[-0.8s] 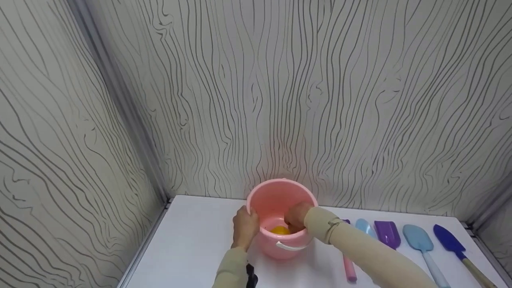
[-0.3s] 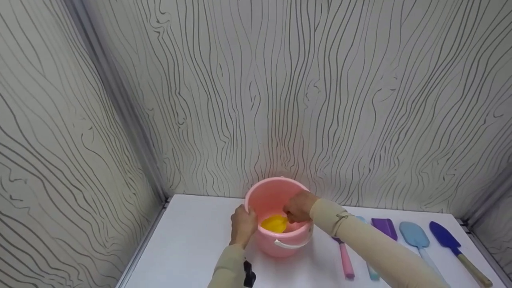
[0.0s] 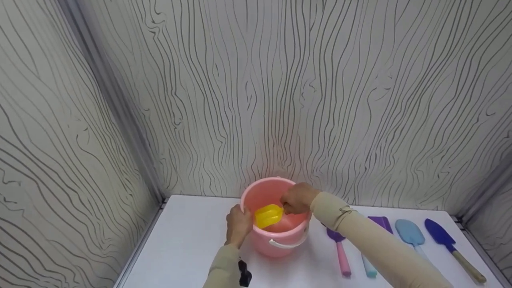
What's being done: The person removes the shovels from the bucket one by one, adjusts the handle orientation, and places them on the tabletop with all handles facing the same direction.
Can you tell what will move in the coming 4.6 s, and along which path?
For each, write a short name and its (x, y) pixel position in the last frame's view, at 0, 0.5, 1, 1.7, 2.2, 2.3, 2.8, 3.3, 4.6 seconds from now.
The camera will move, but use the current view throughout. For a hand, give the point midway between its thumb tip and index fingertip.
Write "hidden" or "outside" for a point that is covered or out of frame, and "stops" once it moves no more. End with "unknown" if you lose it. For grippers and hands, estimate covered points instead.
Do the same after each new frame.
small yellow shovel: (277, 212) (286, 196) (309, 177) (329, 183) (329, 193) (329, 194) (327, 200) (324, 209) hidden
right hand: (293, 217) (299, 203) (323, 190) (341, 197) (341, 210) (341, 212) (339, 218) (336, 227) unknown

